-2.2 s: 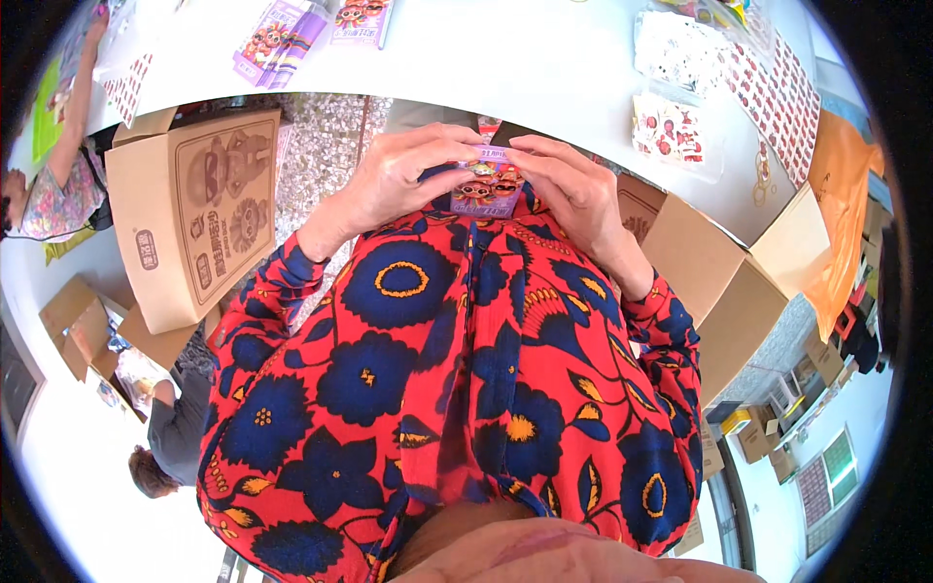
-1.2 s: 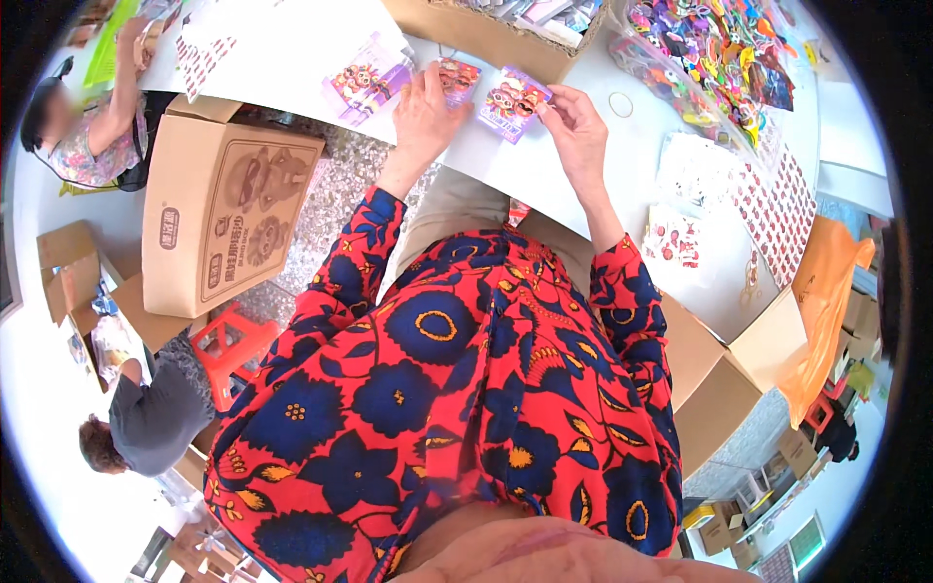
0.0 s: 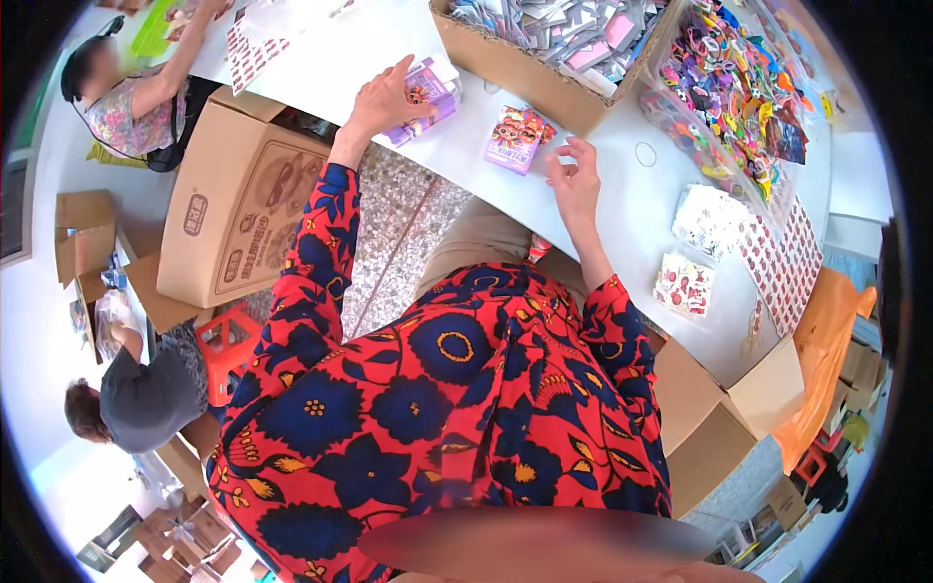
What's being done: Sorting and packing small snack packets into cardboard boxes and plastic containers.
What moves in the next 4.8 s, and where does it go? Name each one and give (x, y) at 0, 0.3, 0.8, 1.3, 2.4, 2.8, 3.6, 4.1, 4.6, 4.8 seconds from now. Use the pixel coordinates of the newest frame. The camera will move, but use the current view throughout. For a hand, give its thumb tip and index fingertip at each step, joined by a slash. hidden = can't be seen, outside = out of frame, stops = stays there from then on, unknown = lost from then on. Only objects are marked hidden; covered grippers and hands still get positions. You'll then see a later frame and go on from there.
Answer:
purple cartoon box: (420, 96) (417, 89) (444, 103) (544, 137) (600, 170) (597, 185) (583, 179) (582, 181) (570, 179) (564, 175)
left hand: (433, 114)/(409, 58) (433, 106)/(400, 51) (464, 125)/(422, 76) (565, 163)/(514, 105) (598, 196)/(577, 109) (593, 203)/(586, 118) (584, 195)/(578, 113) (583, 200)/(582, 132) (572, 200)/(566, 139) (576, 196)/(557, 131)
right hand: (547, 156)/(567, 142) (524, 163)/(556, 136) (515, 150)/(543, 118) (552, 180)/(582, 137) (609, 181)/(636, 126) (621, 186)/(614, 153) (600, 190)/(593, 153) (610, 195)/(610, 168) (592, 193)/(590, 170) (583, 196)/(584, 165)

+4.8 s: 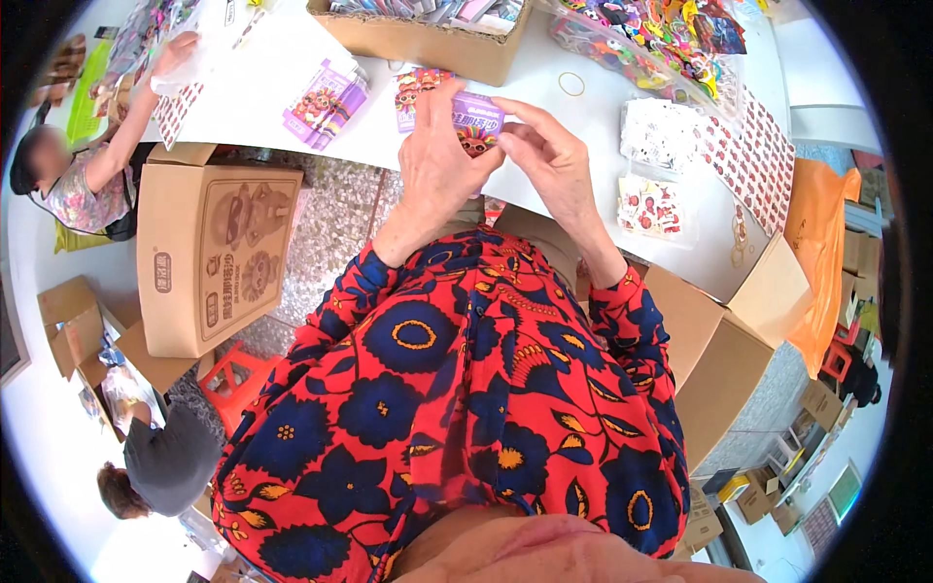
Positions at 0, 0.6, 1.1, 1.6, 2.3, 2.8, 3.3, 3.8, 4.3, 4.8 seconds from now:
purple cartoon box: (475, 125) (509, 176) (518, 181) (505, 201) (504, 143) (441, 127) (439, 123) (447, 124) (465, 121) (468, 123)
left hand: (498, 143)/(457, 85) (501, 144)/(501, 129) (513, 142)/(514, 129) (503, 149)/(507, 148) (519, 164)/(527, 138) (461, 144)/(466, 121) (453, 137)/(460, 116) (458, 143)/(465, 118) (477, 141)/(482, 117) unknown
right hand: (504, 141)/(495, 110) (539, 143)/(528, 126) (549, 156)/(540, 136) (537, 204)/(533, 174) (560, 151)/(564, 117) outside outside outside outside outside

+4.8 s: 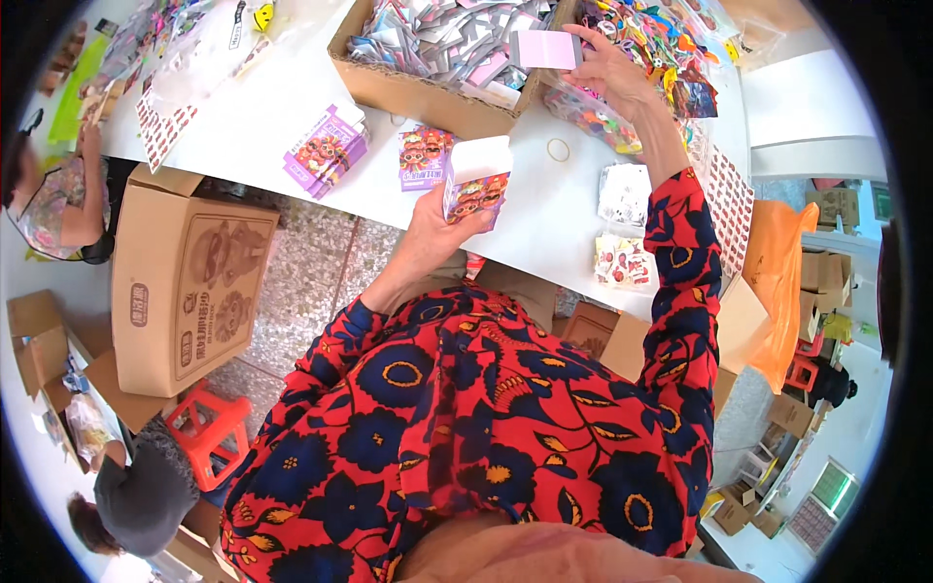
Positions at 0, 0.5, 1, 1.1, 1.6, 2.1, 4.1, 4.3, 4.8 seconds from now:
purple cartoon box: (472, 189) (475, 191) (486, 203) (492, 203) (504, 211) (509, 209) (524, 211) (531, 209) (541, 212)
pink packet with grey ends: (545, 50) (538, 42) (567, 103) (571, 134) (542, 182) (527, 186) (529, 191) (537, 189) (547, 191)
white plastic trinket: hidden hidden hidden hidden hidden hidden hidden (628, 87) (664, 87)
right hand: (573, 70)/(563, 32) (554, 66)/(560, 40) (614, 99)/(601, 70) (626, 152)/(598, 92) (590, 170)/(537, 149) (575, 204)/(525, 173) (617, 96)/(618, 90) (634, 89)/(627, 84) (673, 90)/(671, 93)

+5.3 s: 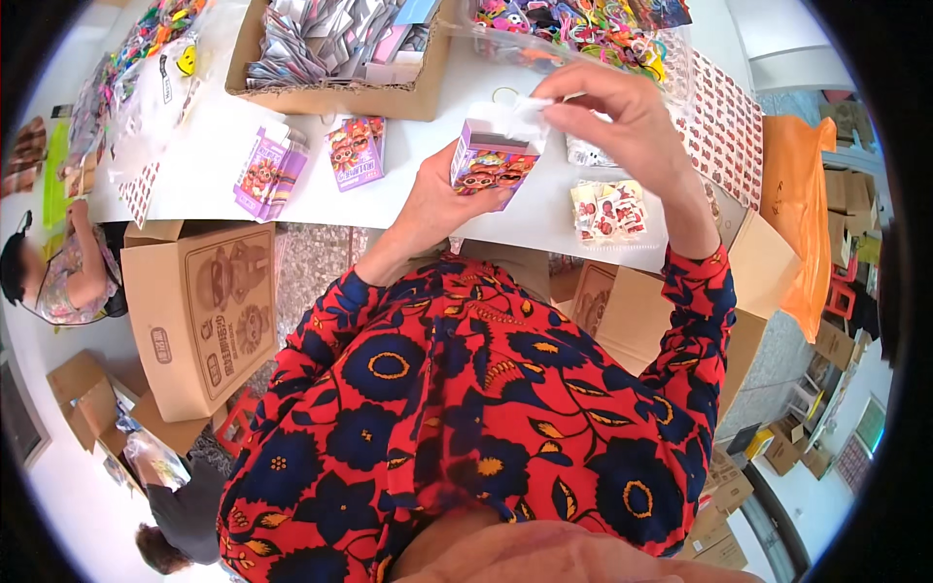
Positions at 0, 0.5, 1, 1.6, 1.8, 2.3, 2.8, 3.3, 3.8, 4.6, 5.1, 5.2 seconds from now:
purple cartoon box: (493, 166) (486, 174) (480, 173) (478, 189) (477, 196) (464, 193) (429, 191) (467, 203) (476, 206) (512, 219) (588, 199) (598, 194)
pink packet with grey ends: (497, 141) (491, 151) (484, 149) (489, 173) (494, 181) (469, 174) (426, 168) (468, 178) (480, 180) (521, 198) (607, 176) (616, 170)
red plastic trinket: hidden hidden outside (530, 178) (500, 205) hidden hidden hidden hidden hidden hidden hidden
colourful cartoon sticker sheet: (609, 210) (609, 210) (609, 210) (609, 210) (609, 210) (609, 210) (609, 210) (609, 210) (608, 213) (641, 200) (630, 229) (633, 227)
left hand: (508, 193)/(505, 154) (498, 201)/(496, 164) (492, 199)/(490, 163) (495, 220)/(483, 178) (489, 218)/(476, 176) (486, 219)/(469, 173) (461, 212)/(458, 174) (487, 222)/(483, 185) (495, 230)/(486, 187) (523, 244)/(519, 205) (592, 226)/(596, 197) (599, 223)/(603, 196)
right hand: (548, 116)/(535, 100) (589, 30)/(580, 5) (630, 5)/outside (614, 176)/(595, 164) (573, 225)/(549, 203) (519, 205)/(493, 180) (627, 158)/(614, 134) (632, 208)/(640, 192) (631, 194)/(633, 196) (658, 183)/(656, 178) (636, 181)/(634, 172) (634, 182)/(634, 173)

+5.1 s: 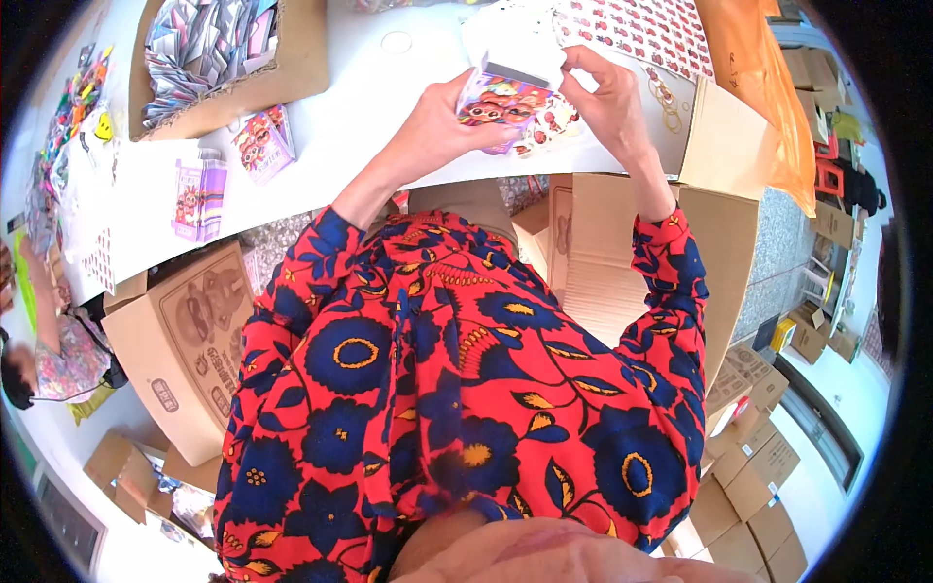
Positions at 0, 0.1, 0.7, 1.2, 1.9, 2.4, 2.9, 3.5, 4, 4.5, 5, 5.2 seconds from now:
purple cartoon box: (503, 105) (514, 97) (480, 90) (481, 117) (449, 118) (418, 122) (419, 121) (439, 123) (432, 123) (396, 115) (393, 116) (389, 126)
pink packet with grey ends: (516, 74) (526, 66) (484, 50) (491, 102) (455, 94) (419, 97) (421, 98) (446, 98) (435, 98) (384, 81) (380, 75) (384, 83)
colourful cartoon sticker sheet: (551, 117) (559, 115) (548, 100) (517, 82) hidden hidden hidden hidden hidden hidden hidden hidden
left hand: (515, 131)/(514, 101) (524, 126)/(522, 99) (503, 120)/(506, 88) (496, 151)/(502, 108) (464, 141)/(461, 108) (436, 143)/(429, 110) (436, 142)/(430, 113) (452, 143)/(448, 118) (447, 149)/(443, 118) (421, 136)/(404, 91) (387, 145)/(329, 75) (384, 151)/(343, 84)
right hand: (554, 72)/(550, 64) (555, 75)/(553, 67) (557, 92)/(556, 78) (555, 79)/(548, 63) (546, 69)/(526, 50) (534, 56)/(526, 48) (537, 58)/(532, 57) (534, 40)/(544, 43) (464, 98)/(465, 91) (423, 122)/(418, 63) (419, 108)/(418, 58) (416, 116)/(414, 70)

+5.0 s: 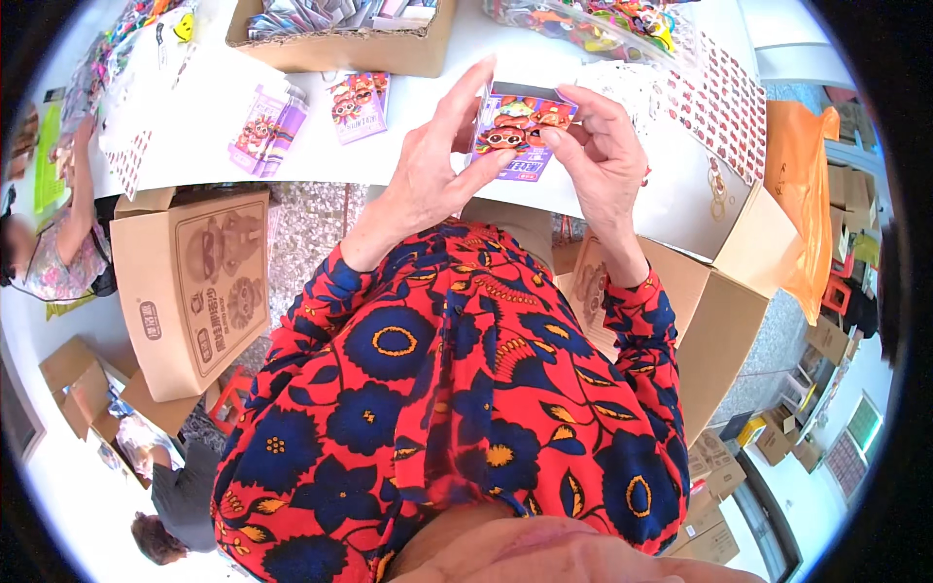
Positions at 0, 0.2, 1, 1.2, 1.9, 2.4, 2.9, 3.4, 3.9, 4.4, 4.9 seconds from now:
purple cartoon box: (522, 131) (516, 138) (473, 200) (462, 214) (454, 250) (455, 255) (455, 256) (454, 257) (450, 252) stops
left hand: (505, 154)/(480, 69) (500, 158)/(492, 83) (466, 211)/(432, 141) (462, 219)/(449, 159) (451, 218)/(451, 217) (444, 224)/(454, 219) (438, 217)/(451, 216) (436, 228)/(451, 223) (427, 246)/(436, 223) (425, 244)/(431, 217) (425, 241)/(429, 214)
right hand: (544, 133)/(561, 91) (541, 139)/(555, 100) (495, 196)/(484, 161) (484, 211)/(472, 191) (477, 229)/(462, 214) (485, 229)/(472, 220) (492, 229)/(474, 221) (491, 232)/(471, 221) (483, 246)/(465, 215) (480, 248)/(466, 219) (487, 222)/(476, 211)

